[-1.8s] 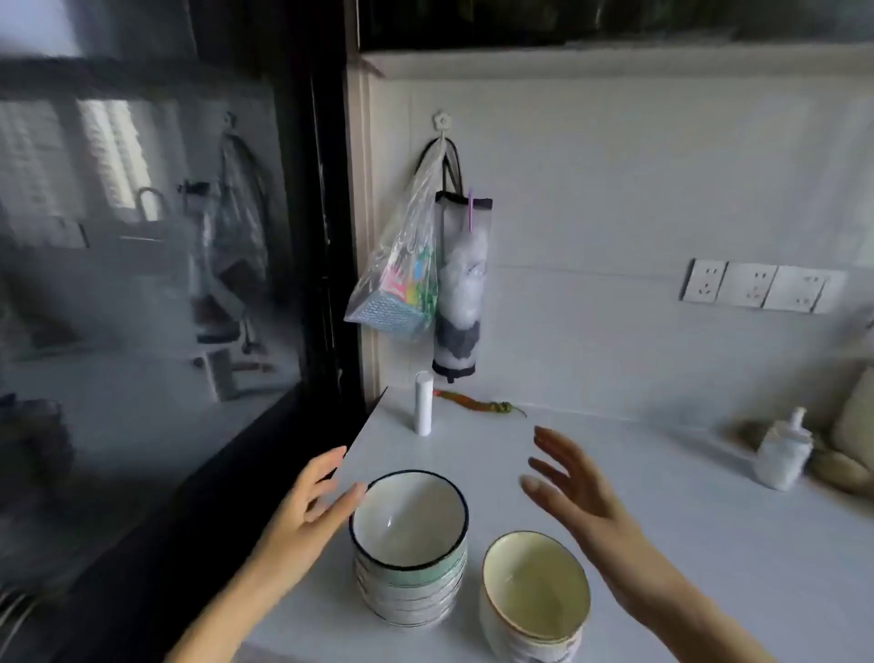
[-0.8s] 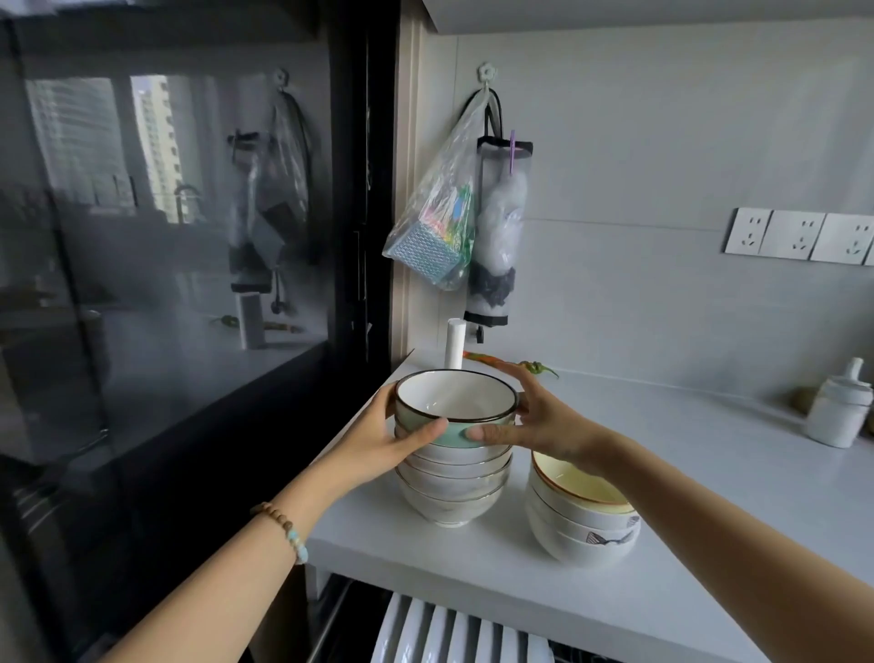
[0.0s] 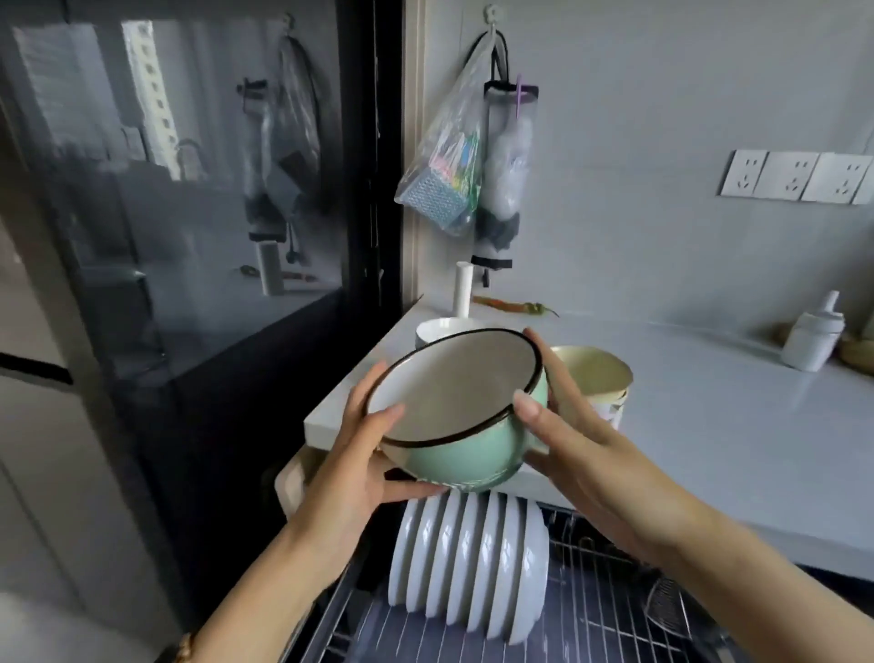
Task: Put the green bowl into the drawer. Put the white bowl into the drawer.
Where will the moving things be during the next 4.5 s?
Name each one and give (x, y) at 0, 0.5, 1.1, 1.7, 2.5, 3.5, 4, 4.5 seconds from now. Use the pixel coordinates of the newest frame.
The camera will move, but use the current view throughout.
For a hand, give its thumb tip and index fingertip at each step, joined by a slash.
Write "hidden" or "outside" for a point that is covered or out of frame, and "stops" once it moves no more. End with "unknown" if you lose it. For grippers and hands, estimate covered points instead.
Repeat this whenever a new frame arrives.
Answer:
green bowl with dark rim: (459, 407) (412, 601) outside outside outside outside stops
white bowl: (448, 332) (448, 332) (448, 332) (448, 332) (448, 332) (448, 332) (467, 345) (465, 338)
left hand: (399, 408)/(396, 354) (361, 571)/(371, 545) outside outside outside (455, 356)/(449, 350) (442, 332)/(432, 338) (433, 323)/(427, 325)
right hand: (514, 408)/(521, 319) (444, 594)/(439, 581) outside/(588, 656) outside outside (582, 392)/(577, 379) (476, 364)/(513, 331) (451, 357)/(505, 321)

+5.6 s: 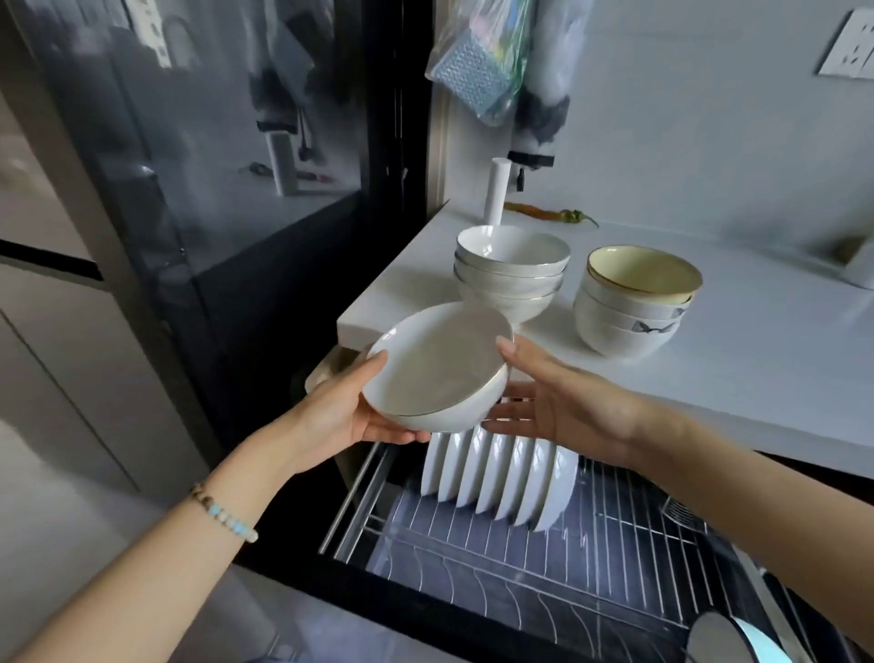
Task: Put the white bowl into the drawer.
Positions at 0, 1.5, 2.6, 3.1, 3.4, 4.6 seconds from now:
white bowl: (438, 369) (406, 563) (400, 571) stops
white bowl: (512, 252) (512, 252) (512, 252) (513, 254) (513, 250) (509, 518)
left hand: (391, 353)/(409, 356) (389, 440)/(389, 451) (462, 255)/(443, 234) (503, 255)/(476, 250) (499, 263)/(470, 239) (443, 542)/(452, 450)
right hand: (495, 350)/(464, 348) (379, 544)/(413, 522) (527, 268)/(537, 217) (511, 278)/(558, 247) (498, 275)/(536, 253) (528, 515)/(519, 476)

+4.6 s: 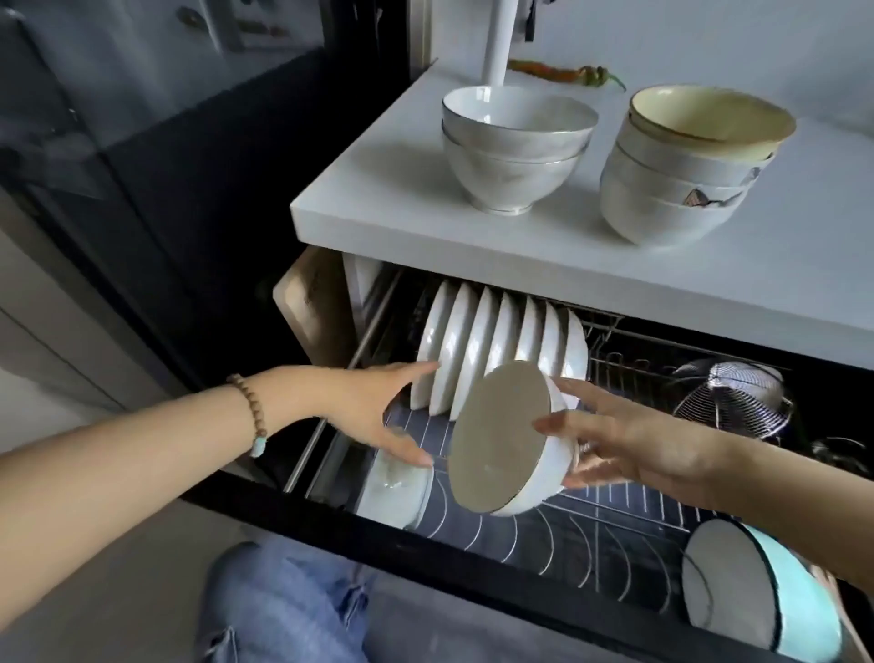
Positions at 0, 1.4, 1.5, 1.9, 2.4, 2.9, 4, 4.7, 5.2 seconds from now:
white bowl: (511, 439) (425, 478) (421, 479) (409, 477) (447, 481) stops
white bowl: (519, 123) (519, 123) (519, 123) (519, 123) (519, 123) (519, 123) outside (579, 321) (555, 481)
left hand: (431, 466)/(443, 361) (383, 510)/(430, 412) (382, 510)/(430, 414) (383, 509)/(429, 418) (396, 463)/(421, 386) (493, 102)/(437, 57) outside (518, 299)/(532, 283) (445, 510)/(462, 419)
right hand: (535, 437)/(522, 389) (408, 477)/(436, 445) (404, 477)/(435, 444) (392, 471)/(433, 446) (445, 430)/(467, 391) (546, 151)/(598, 79) (488, 66)/outside (666, 332)/(595, 289) (552, 451)/(555, 425)

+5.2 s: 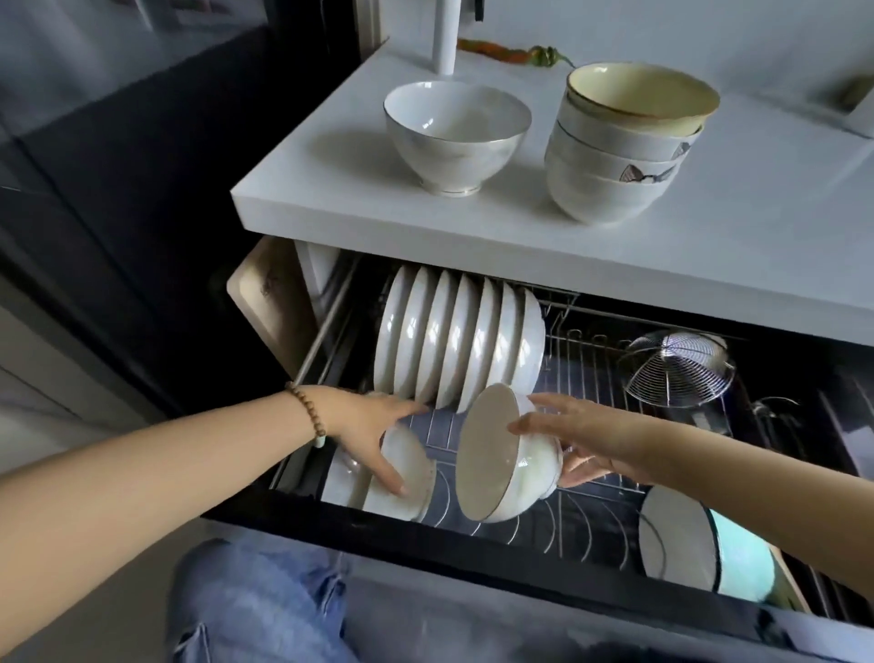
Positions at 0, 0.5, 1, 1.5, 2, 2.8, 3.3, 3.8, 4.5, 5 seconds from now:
white bowl: (508, 454) (472, 477) (449, 481) (438, 480) (450, 468) stops
white bowl: (457, 135) (457, 135) (457, 135) (457, 135) (457, 135) (456, 126) (450, 107) (534, 405) (529, 487) (502, 489)
left hand: (408, 492)/(425, 402) (377, 502)/(405, 412) (375, 502)/(406, 415) (377, 502)/(405, 417) (409, 384)/(413, 340) (421, 109)/(422, 142) (379, 98)/(405, 106) (503, 378)/(506, 387) (439, 498)/(445, 425) (438, 498)/(445, 422)
right hand: (509, 427)/(514, 402) (457, 455)/(471, 430) (418, 459)/(442, 436) (412, 459)/(436, 447) (458, 336)/(453, 328) (481, 128)/(482, 142) (548, 82)/(492, 113) (606, 401)/(556, 368) (525, 477)/(533, 436) (488, 475)/(502, 445)

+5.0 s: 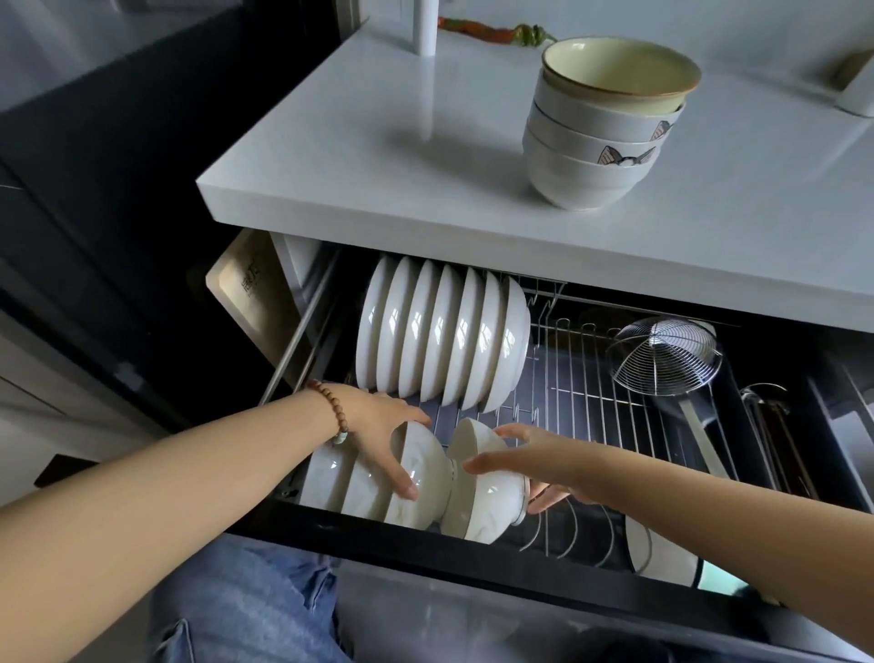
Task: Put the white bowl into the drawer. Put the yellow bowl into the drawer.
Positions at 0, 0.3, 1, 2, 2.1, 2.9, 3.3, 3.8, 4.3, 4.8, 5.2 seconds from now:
white bowl: (485, 481) (472, 482) (463, 481) (501, 501) stops
yellow bowl with bear print: (620, 74) (620, 74) (620, 74) (620, 74) (620, 72) outside (681, 352) (587, 458) (595, 456) (647, 477) (657, 503)
left hand: (419, 491)/(430, 414) (406, 499)/(428, 414) (405, 497)/(427, 416) (589, 19)/(537, 44) (593, 30)/(553, 59) outside (632, 335)/(640, 302) (547, 460)/(523, 416) (606, 463)/(584, 429) (648, 490)/(626, 453) (643, 512)/(629, 491)
right hand: (470, 468)/(487, 437) (437, 467)/(463, 440) (429, 461)/(454, 449) (677, 93)/(694, 63) (652, 102)/(652, 79) outside (781, 359)/(690, 304) (585, 439)/(577, 414) (584, 428)/(578, 415) (637, 449)/(616, 416) (651, 550)/(594, 430)

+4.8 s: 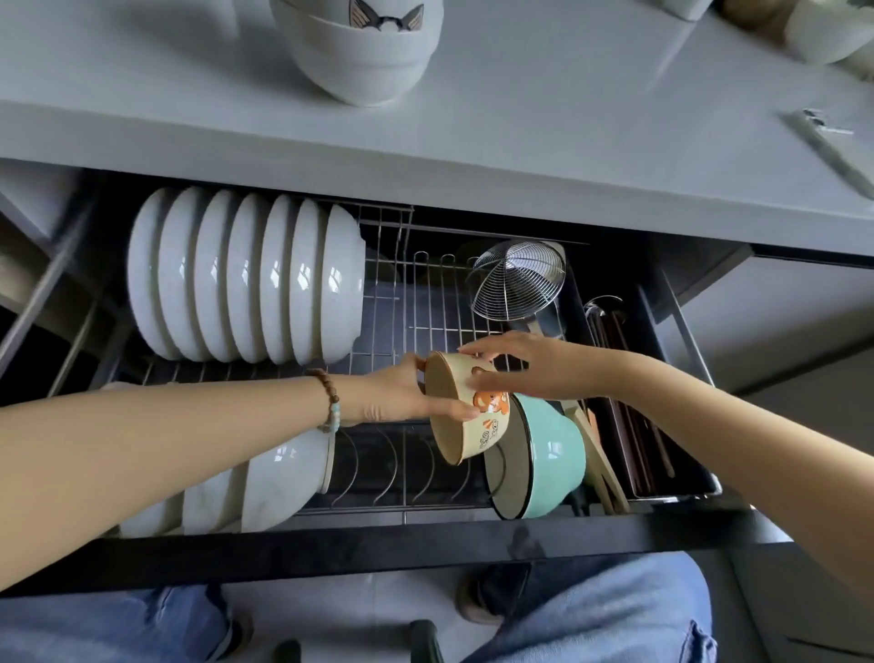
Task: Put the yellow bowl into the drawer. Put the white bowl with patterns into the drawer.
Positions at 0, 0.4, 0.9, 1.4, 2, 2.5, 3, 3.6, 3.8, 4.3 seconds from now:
yellow bowl with bear print: (467, 407) (478, 432) (487, 449) (495, 456) (493, 456) (482, 454) (475, 455) (484, 460) (476, 456) (476, 456)
left hand: (480, 419)/(472, 383) (481, 439)/(476, 420) (497, 454)/(478, 420) (501, 464)/(499, 430) (498, 458)/(491, 433) (489, 458)/(483, 430) (483, 458)/(471, 426) (468, 442)/(451, 391) (428, 386)/(441, 338) outside
right hand: (467, 379)/(456, 348) (484, 476)/(436, 365) (490, 494)/(455, 400) (501, 501)/(449, 398) (495, 504)/(447, 393) (483, 497)/(446, 388) (476, 498)/(446, 393) (490, 449)/(460, 363) (486, 371)/(463, 306) outside

